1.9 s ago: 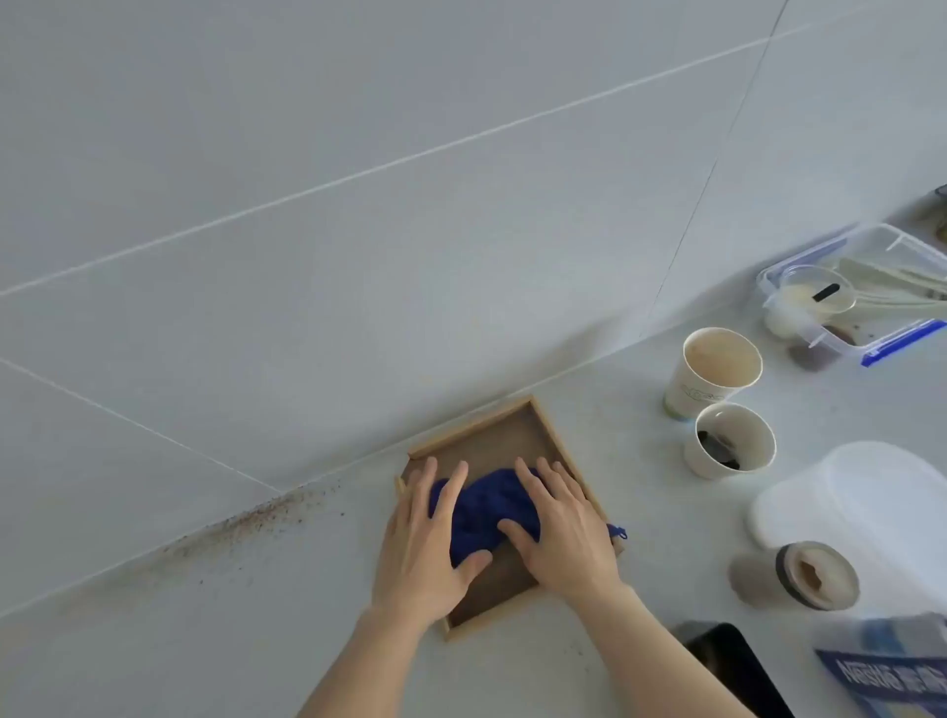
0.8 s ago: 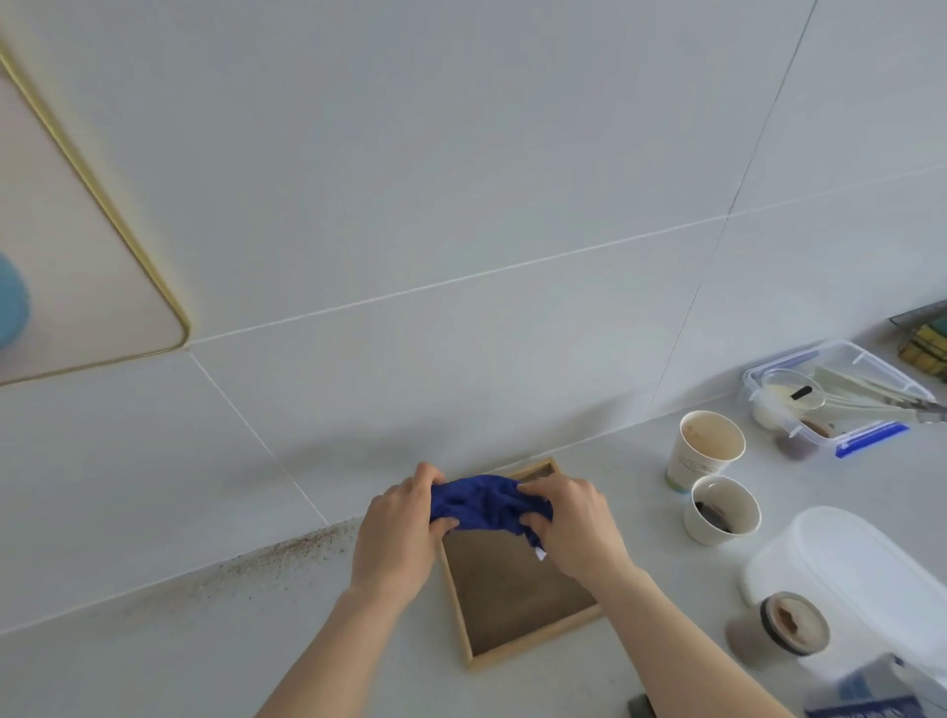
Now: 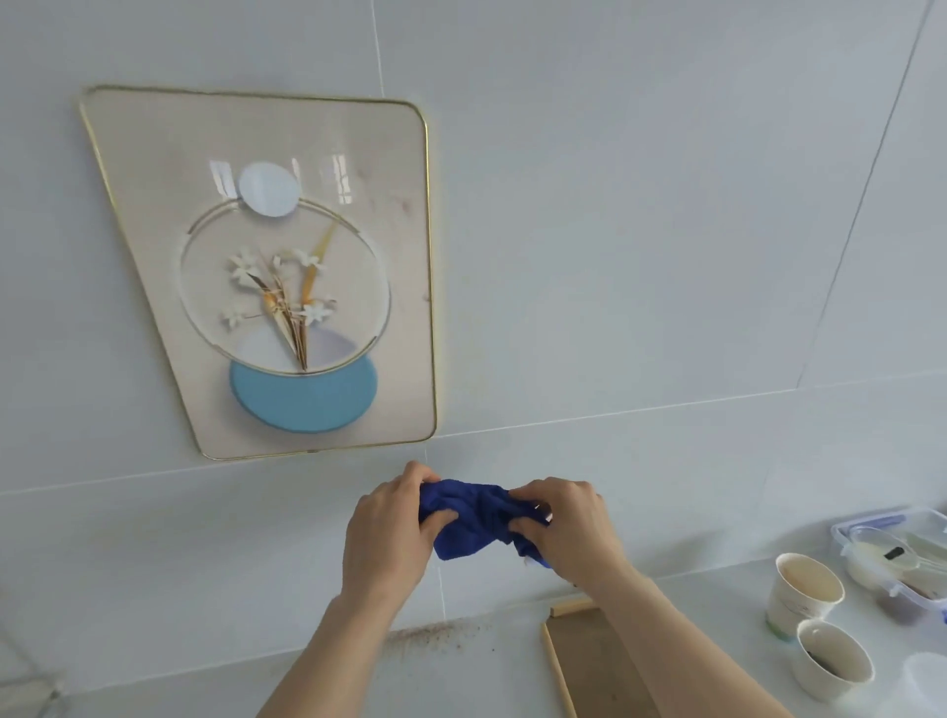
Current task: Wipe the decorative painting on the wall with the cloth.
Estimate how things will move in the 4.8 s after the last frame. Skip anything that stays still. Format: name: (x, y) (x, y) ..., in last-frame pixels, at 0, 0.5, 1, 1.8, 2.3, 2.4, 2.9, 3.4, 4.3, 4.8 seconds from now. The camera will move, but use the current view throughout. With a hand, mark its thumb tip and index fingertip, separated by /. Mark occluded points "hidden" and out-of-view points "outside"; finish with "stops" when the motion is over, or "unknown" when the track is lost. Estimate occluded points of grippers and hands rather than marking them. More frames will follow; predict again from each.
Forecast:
blue cloth: (479, 517) (369, 443) (394, 380) (399, 240) (421, 334) (421, 344) (429, 349) (349, 122) (404, 239) (437, 317)
left hand: (452, 502)/(436, 484) (372, 433)/(355, 412) (354, 398)/(389, 338) (349, 300)/(331, 246) (351, 304)/(332, 251) (350, 303)/(332, 251) (351, 306)/(331, 252) (364, 313)/(333, 257) stops
right hand: (528, 525)/(511, 522) (399, 409)/(391, 412) (365, 350)/(401, 338) (380, 256)/(384, 217) (412, 348)/(393, 318) (418, 356)/(395, 330) (433, 339)/(415, 312) (353, 135)/(334, 87) (415, 256)/(391, 228) (451, 338)/(421, 307)

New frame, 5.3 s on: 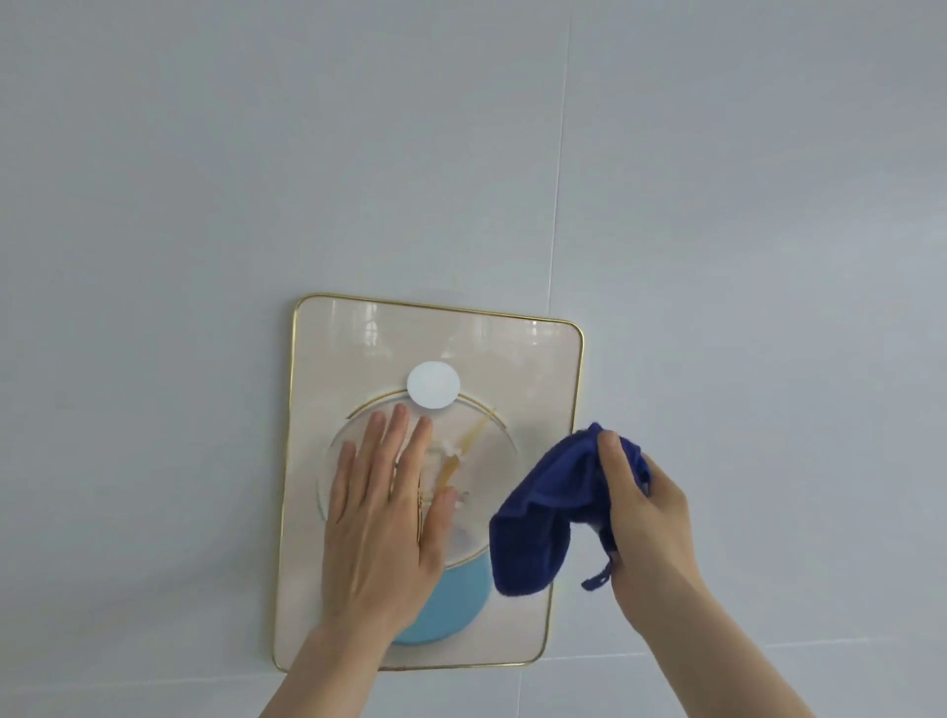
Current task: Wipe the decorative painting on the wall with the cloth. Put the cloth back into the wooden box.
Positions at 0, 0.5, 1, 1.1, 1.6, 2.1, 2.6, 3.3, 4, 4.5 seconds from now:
blue cloth: (562, 496) (390, 345) (369, 366) (373, 368) (361, 383) (365, 411) (389, 419) (441, 499) outside outside
left hand: (442, 485)/(420, 421) (362, 458)/(302, 378) (372, 464)/(299, 383) (372, 467)/(296, 383) (376, 469)/(293, 384) (381, 481)/(296, 388) (379, 497)/(296, 388) (371, 507)/(291, 390) outside/(450, 661) outside
right hand: (600, 442)/(587, 472) (381, 320)/(391, 284) (327, 354)/(338, 315) (328, 357)/(339, 319) (326, 367)/(336, 329) (326, 408)/(321, 374) (361, 411)/(361, 380) (436, 502)/(415, 470) (509, 704)/(497, 701) outside

